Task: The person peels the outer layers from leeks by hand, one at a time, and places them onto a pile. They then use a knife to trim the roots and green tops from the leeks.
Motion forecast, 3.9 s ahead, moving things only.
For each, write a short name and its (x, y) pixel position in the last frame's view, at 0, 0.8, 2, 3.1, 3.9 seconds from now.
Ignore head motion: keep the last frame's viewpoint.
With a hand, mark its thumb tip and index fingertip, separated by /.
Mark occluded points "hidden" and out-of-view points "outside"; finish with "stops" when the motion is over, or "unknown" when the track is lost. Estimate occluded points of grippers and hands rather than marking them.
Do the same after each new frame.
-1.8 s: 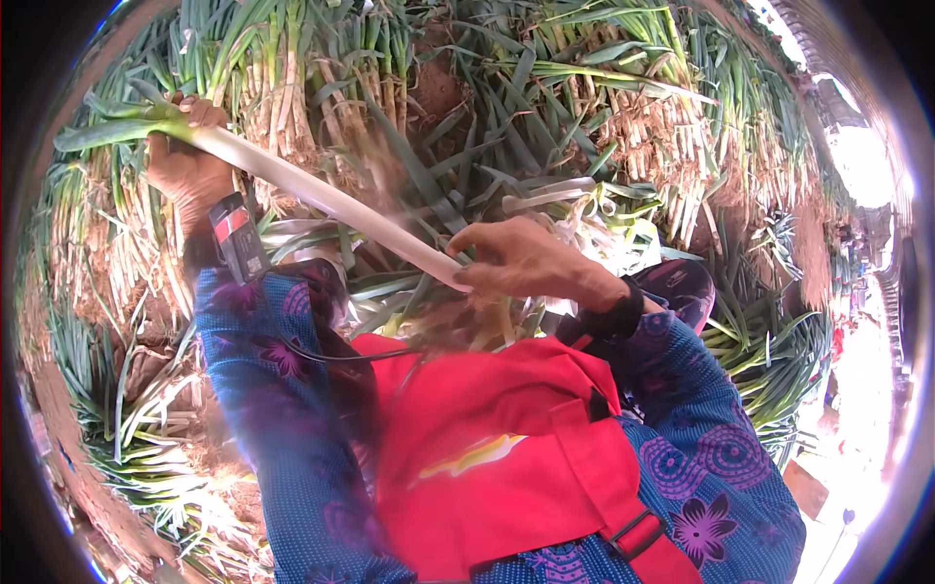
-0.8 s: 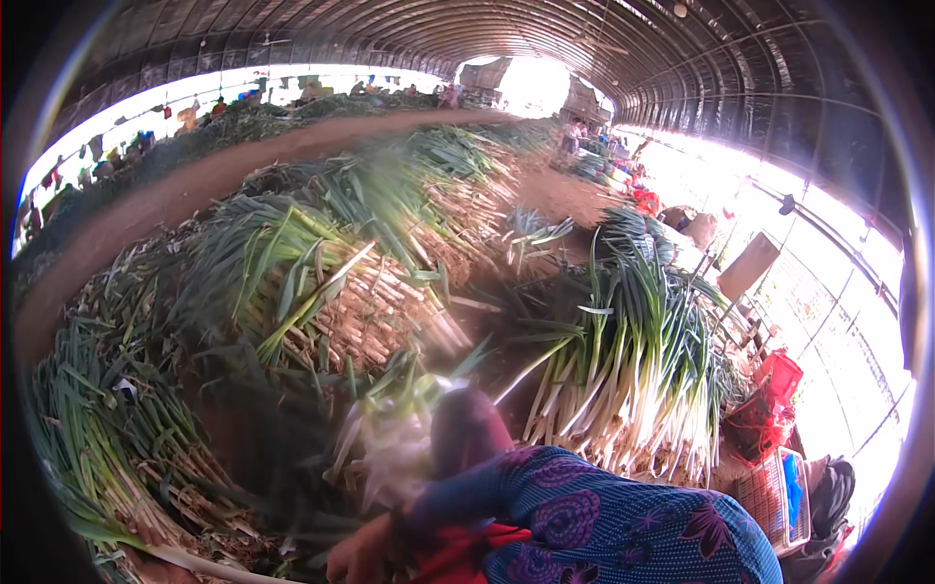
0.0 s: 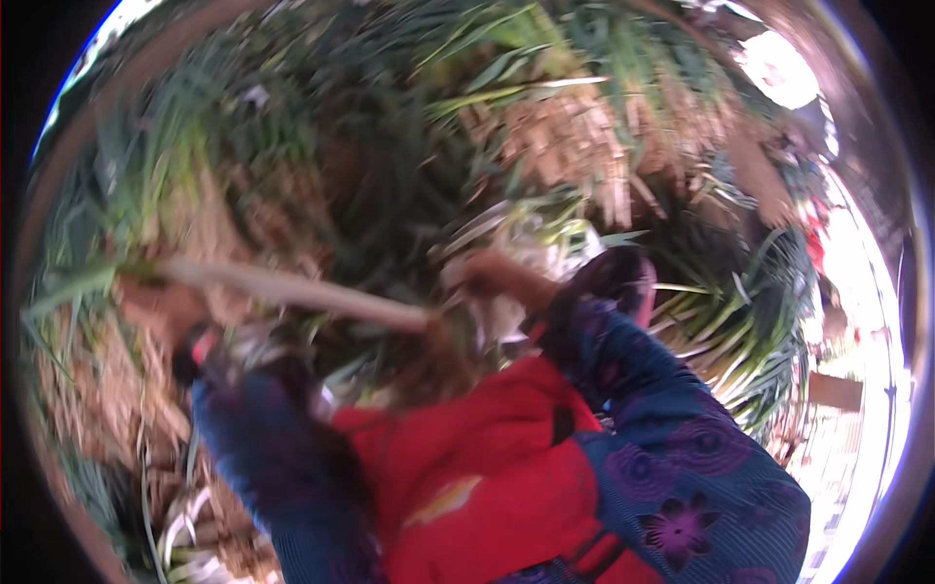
leek with green leaves: (234, 277) (203, 295) (394, 213) (659, 217) (706, 302)
left hand: (136, 270)/(132, 255) (122, 272)/(140, 269) (247, 227)/(292, 219) (357, 185)/(358, 180) (337, 231)/(334, 214)
right hand: (456, 279)/(451, 274) (395, 336)/(396, 327) (571, 322)/(554, 299) (668, 362)/(656, 345) (687, 333)/(685, 327)

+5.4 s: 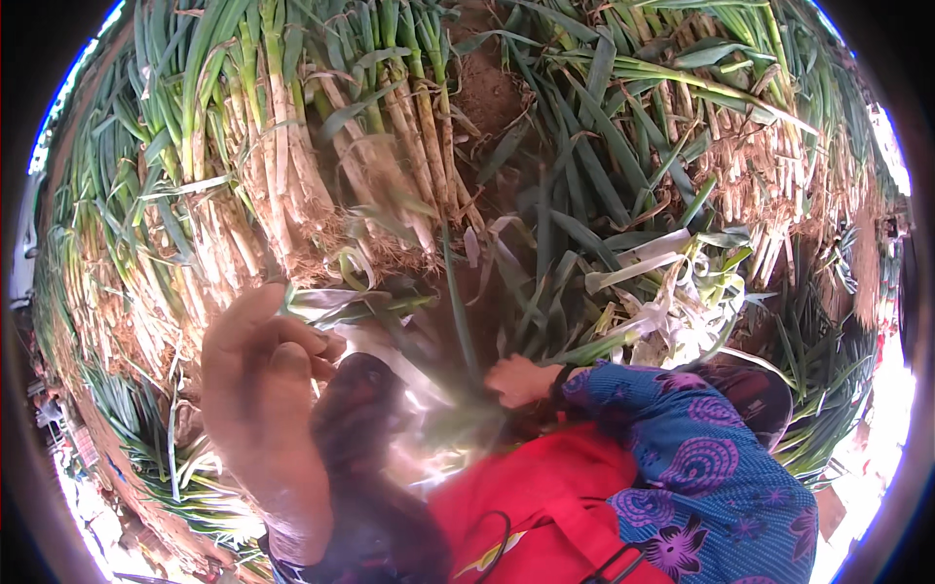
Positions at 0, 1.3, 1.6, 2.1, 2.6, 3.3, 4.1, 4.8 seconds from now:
leek with green leaves: (444, 117) (466, 5) (576, 86) (665, 363) (730, 413) hidden hidden hidden
left hand: (283, 345)/(274, 288) (381, 320)/(380, 279) (424, 249)/(432, 228) (579, 242)/(574, 250) (730, 323)/(729, 306) (482, 276)/(463, 222) (475, 319)/(462, 287) (492, 394)/(504, 349)
right hand: (500, 389)/(487, 376) (471, 106)/(458, 116) (541, 196)/(528, 198) (693, 465)/(671, 442) (694, 498)/(701, 464) (534, 324)/(506, 296) (497, 373)/(471, 347) (515, 386)/(483, 374)

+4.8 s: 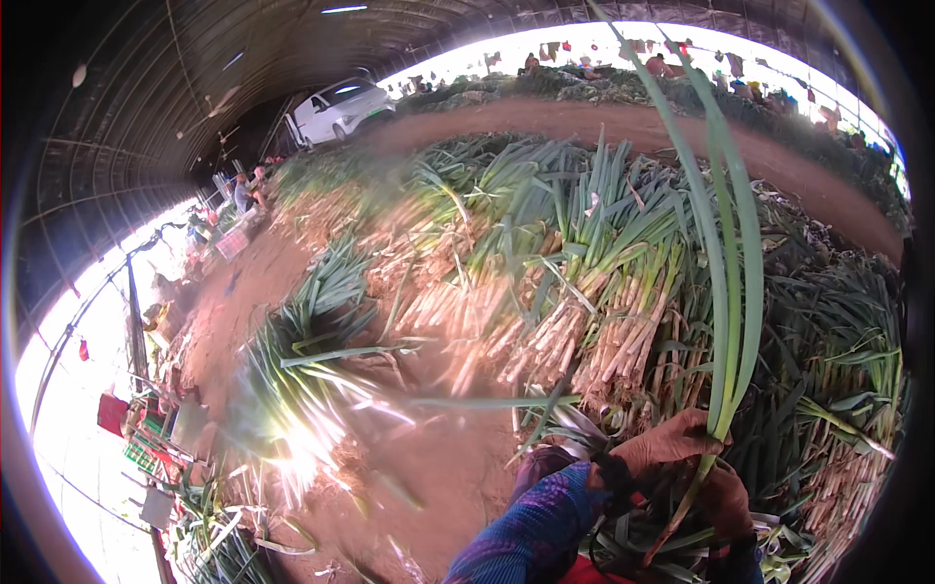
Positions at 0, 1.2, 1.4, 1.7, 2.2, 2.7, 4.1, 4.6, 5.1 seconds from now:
leek with green leaves: (720, 409) (701, 423) (707, 429) (699, 431) (695, 432) (667, 377) (670, 406) (639, 405) (594, 386)
left hand: (715, 450)/(727, 438) (708, 395)/(712, 394) (716, 404)/(715, 397) (713, 406)/(710, 400) (709, 409)/(698, 402) (661, 341)/(652, 337) (670, 341)/(674, 362) (617, 315)/(633, 341) (510, 288)/(535, 311)
right hand: (712, 466)/(699, 461) (733, 504)/(729, 494) (707, 495)/(705, 482) (698, 494)/(698, 487) (670, 510)/(676, 503) (671, 539)/(676, 532) (687, 494)/(682, 501) (737, 499)/(735, 498) (769, 526)/(768, 519)

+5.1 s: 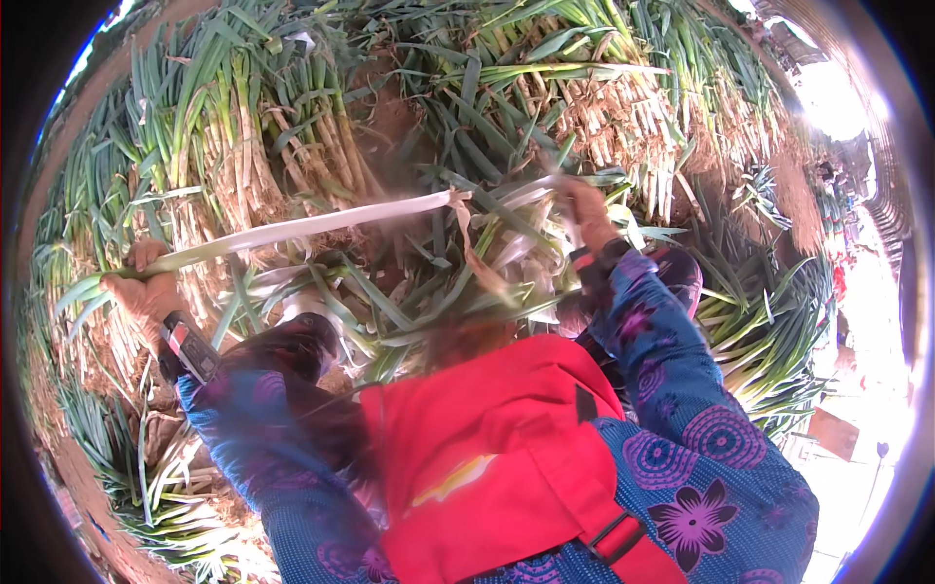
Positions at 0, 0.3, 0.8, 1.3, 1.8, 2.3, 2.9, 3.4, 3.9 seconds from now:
leek with green leaves: (237, 242) (254, 221) (260, 213) (606, 164) (822, 372) (761, 336) hidden hidden hidden
left hand: (95, 275)/(128, 259) (119, 262)/(147, 241) (162, 218)/(186, 206) (523, 154)/(521, 121) (463, 127)/(464, 111) (336, 152)/(345, 146) (257, 154)/(261, 142) (221, 172)/(225, 167) (270, 157)/(276, 152)
right hand: (569, 186)/(560, 181) (506, 167)/(468, 188) (555, 169)/(552, 152) (635, 238)/(606, 192) (809, 382)/(819, 376) (733, 337)/(735, 332) (443, 160)/(437, 160) (375, 164)/(374, 158) (378, 119)/(374, 123)

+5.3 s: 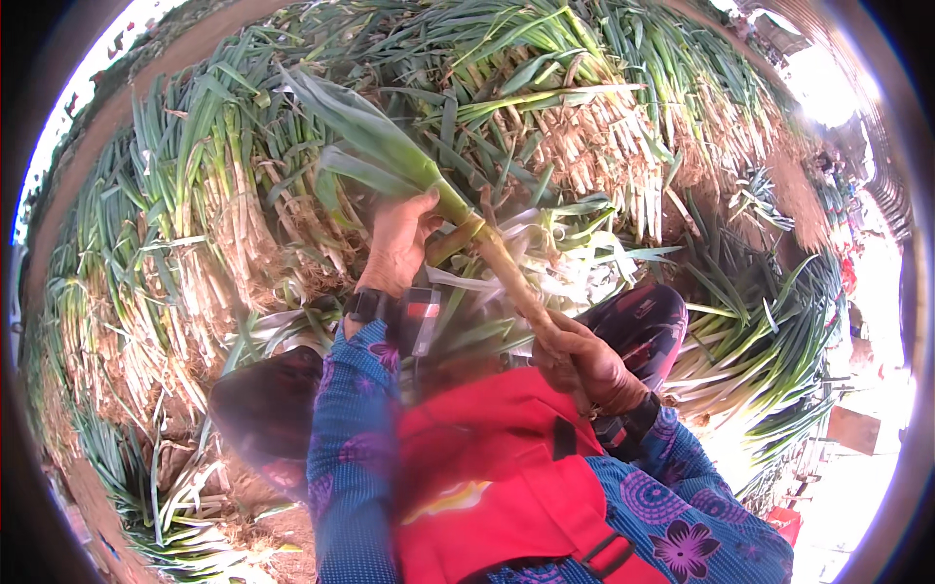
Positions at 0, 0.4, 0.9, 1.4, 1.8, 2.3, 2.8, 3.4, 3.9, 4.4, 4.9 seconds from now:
thick leek with green leaves: (456, 209) (427, 219) (462, 223) (485, 228) (472, 210) (353, 220) (338, 243) (355, 253) (363, 252) (343, 261) (266, 262)
left hand: (435, 190)/(436, 183) (416, 213)/(408, 209) (319, 236)/(317, 228) (427, 244)/(436, 254) (427, 159)/(431, 156) (339, 178)/(335, 173) (349, 226)/(338, 222) (364, 239)/(356, 230) (355, 235)/(353, 208) (329, 224)/(344, 220) (185, 249)/(242, 221)
right hand: (554, 330)/(525, 314) (519, 323)/(511, 300) (521, 273)/(505, 282) (582, 320)/(559, 317) (586, 344)/(553, 331) (391, 239)/(384, 220) (358, 256)/(349, 253) (373, 263)/(355, 248) (391, 261)/(377, 262) (382, 266)/(374, 280) (421, 258)/(405, 258)

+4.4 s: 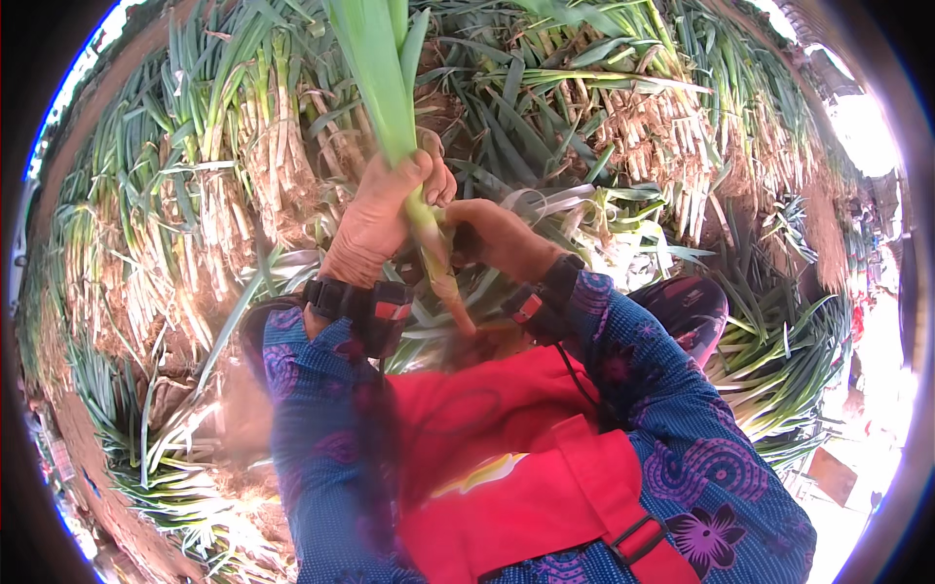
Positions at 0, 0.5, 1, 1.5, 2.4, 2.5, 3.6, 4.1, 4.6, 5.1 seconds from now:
thick leek with green leaves: (413, 201) (319, 191) (268, 222) (279, 208) (291, 206) (291, 204) (372, 191) (363, 193) (358, 203) (319, 214)
left hand: (423, 155)/(431, 156) (239, 155)/(313, 135) (137, 200)/(184, 175) (162, 165)/(213, 156) (160, 203)/(183, 209) (176, 196)/(192, 201) (322, 142)/(333, 140) (290, 151)/(292, 152) (270, 171)/(268, 173) (238, 178)/(238, 177)
right hand: (450, 214)/(437, 228) (483, 214)/(464, 211) (652, 200)/(654, 192) (417, 245)/(424, 275) (641, 189)/(639, 187) (624, 187)/(623, 183) (410, 224)/(414, 200) (525, 215)/(526, 202) (625, 259)/(641, 248) (672, 202)/(671, 182)

